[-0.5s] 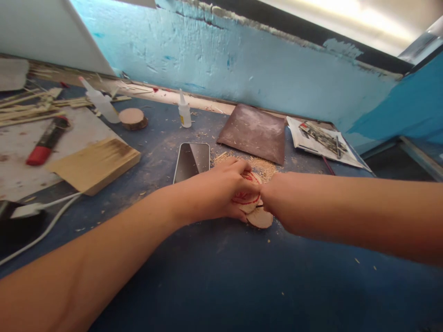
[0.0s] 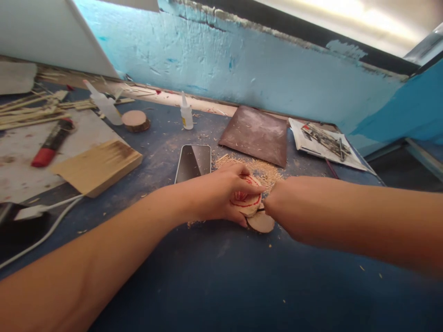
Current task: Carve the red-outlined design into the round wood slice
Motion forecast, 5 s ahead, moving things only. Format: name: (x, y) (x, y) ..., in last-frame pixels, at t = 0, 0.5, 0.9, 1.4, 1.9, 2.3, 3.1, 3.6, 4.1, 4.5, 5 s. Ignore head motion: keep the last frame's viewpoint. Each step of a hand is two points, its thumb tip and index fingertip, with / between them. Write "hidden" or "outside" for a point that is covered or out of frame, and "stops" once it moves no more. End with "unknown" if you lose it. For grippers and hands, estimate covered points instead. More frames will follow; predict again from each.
wood slice with red-outlined design: (246, 198) (244, 195) (245, 196) (242, 197) (251, 166) (251, 169) (243, 196) stops
wooden-handled carving chisel: hidden (276, 202) (280, 181) (287, 171) hidden hidden (282, 192) (278, 196) (271, 197) (267, 198) (281, 194)
left hand: (243, 225)/(260, 207) (243, 220)/(263, 200) (246, 222)/(268, 192) (244, 217)/(260, 200) (259, 199)/(267, 139) (256, 201)/(270, 142) (251, 222)/(259, 191) (252, 226)/(260, 201) (252, 224)/(257, 205) (250, 226)/(253, 203) (248, 226)/(260, 201)

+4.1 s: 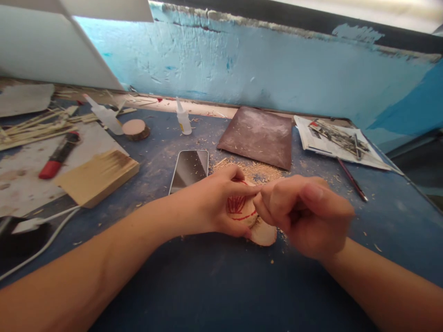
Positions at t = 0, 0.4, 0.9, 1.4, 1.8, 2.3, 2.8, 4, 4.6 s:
wooden-handled carving chisel: (266, 211) (264, 210) (275, 208) (271, 211) (268, 213) (276, 204) (282, 198) hidden hidden
left hand: (252, 236)/(258, 214) (249, 238)/(253, 212) (247, 239)/(261, 210) (250, 240)/(256, 214) (251, 239)/(258, 213) (250, 238)/(255, 213) (245, 243)/(261, 184) (248, 250)/(264, 200) (244, 239)/(262, 222)
right hand: (291, 184)/(295, 239) (293, 137)/(294, 190) (349, 121)/(333, 220) (285, 138)/(282, 200) (315, 157)/(307, 234) (272, 136)/(274, 195) (303, 126)/(316, 182) (323, 133)/(323, 216) (332, 143)/(319, 228)

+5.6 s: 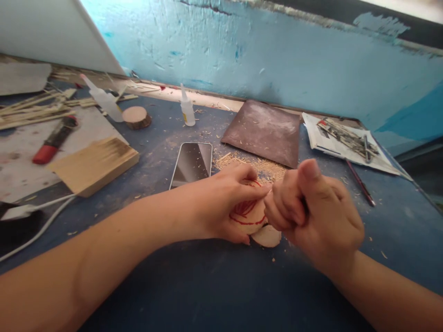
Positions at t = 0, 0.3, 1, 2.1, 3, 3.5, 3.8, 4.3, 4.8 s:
left hand: (245, 244)/(263, 217) (247, 237)/(267, 205) (243, 238)/(258, 218) (245, 239)/(261, 218) (246, 239)/(264, 217) (247, 238)/(263, 220) (244, 237)/(258, 218) (246, 234)/(271, 217) (246, 232)/(258, 222)
right hand: (304, 156)/(300, 224) (344, 196)/(325, 268) (297, 149)/(295, 217) (322, 158)/(307, 232) (302, 146)/(295, 209) (364, 180)/(318, 243) (287, 162)/(287, 219) (353, 136)/(330, 216) (289, 152)/(288, 211)

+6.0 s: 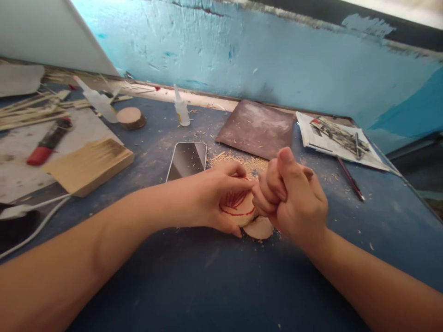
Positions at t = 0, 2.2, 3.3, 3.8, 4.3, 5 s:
wooden-handled carving chisel: hidden (279, 167) (280, 172) (315, 210) (310, 171) (295, 165)
right hand: (281, 139)/(288, 200) (243, 149)/(265, 198) (254, 142)/(271, 192) (293, 180)/(283, 227) (290, 131)/(292, 192) (268, 132)/(278, 185)

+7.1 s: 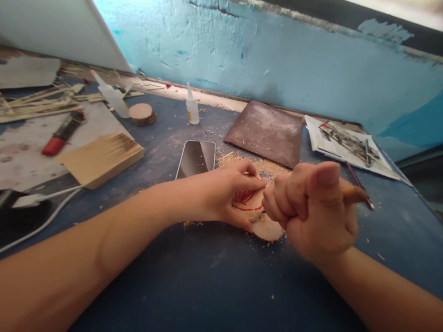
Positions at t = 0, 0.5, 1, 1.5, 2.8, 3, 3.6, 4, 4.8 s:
wood slice with red-outlined design: (248, 200) (254, 202) (236, 236) (233, 233) (243, 178) (239, 173) (241, 169) (245, 175) (247, 186)
wooden-handled carving chisel: (343, 196) (289, 206) (303, 214) (362, 183) (278, 211) (264, 216) (265, 207) (265, 204) (275, 196)
plain round wood slice: (268, 227) (268, 227) (266, 250) (262, 250) (247, 218) (246, 216) (256, 200) (258, 205) (264, 223)
left hand: (251, 231)/(262, 211) (261, 226)/(275, 205) (270, 226)/(266, 218) (228, 295)/(258, 222) (256, 187)/(256, 182) (252, 181)/(253, 176) (248, 174)/(253, 165) (240, 178)/(259, 165) (244, 206)/(258, 183)
right hand: (315, 151)/(306, 221) (376, 115)/(345, 194) (390, 113)/(362, 202) (352, 134)/(326, 212) (268, 221)/(262, 214) (256, 232)/(254, 217) (277, 200)/(254, 204) (265, 222)/(253, 207) (274, 210)/(282, 214)

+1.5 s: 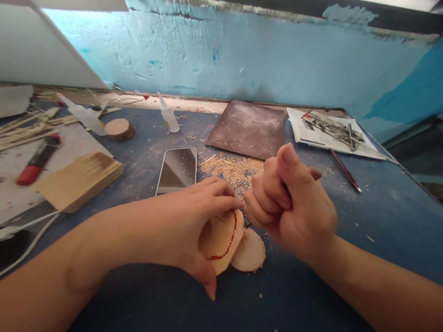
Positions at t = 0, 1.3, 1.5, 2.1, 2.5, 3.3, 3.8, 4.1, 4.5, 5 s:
wood slice with red-outlined design: (219, 237) (222, 180) (218, 176) (220, 171) (226, 177) (230, 187) (228, 199) stops
wooden-handled carving chisel: (311, 175) (261, 209) (250, 215) (248, 206) (250, 202) (260, 193) (267, 192) (274, 191) (296, 186) (304, 191)
plain round wood slice: (248, 250) (230, 220) (231, 218) (238, 200) (243, 205) (250, 222) stops
left hand: (215, 301)/(243, 222) (234, 188)/(237, 183) (231, 182)/(233, 177) (227, 175)/(233, 166) (220, 181)/(239, 165) (228, 208)/(241, 182) (233, 222)/(248, 192) (230, 225)/(245, 209) (234, 225)/(250, 207) (233, 227)/(250, 204)
right hand: (284, 129)/(293, 206) (252, 220)/(245, 214) (244, 232)/(240, 218) (260, 198)/(237, 205) (251, 221)/(237, 208) (260, 207)/(267, 211) (267, 139)/(258, 189) (269, 153)/(275, 210) (273, 152)/(297, 234) (288, 144)/(303, 234)

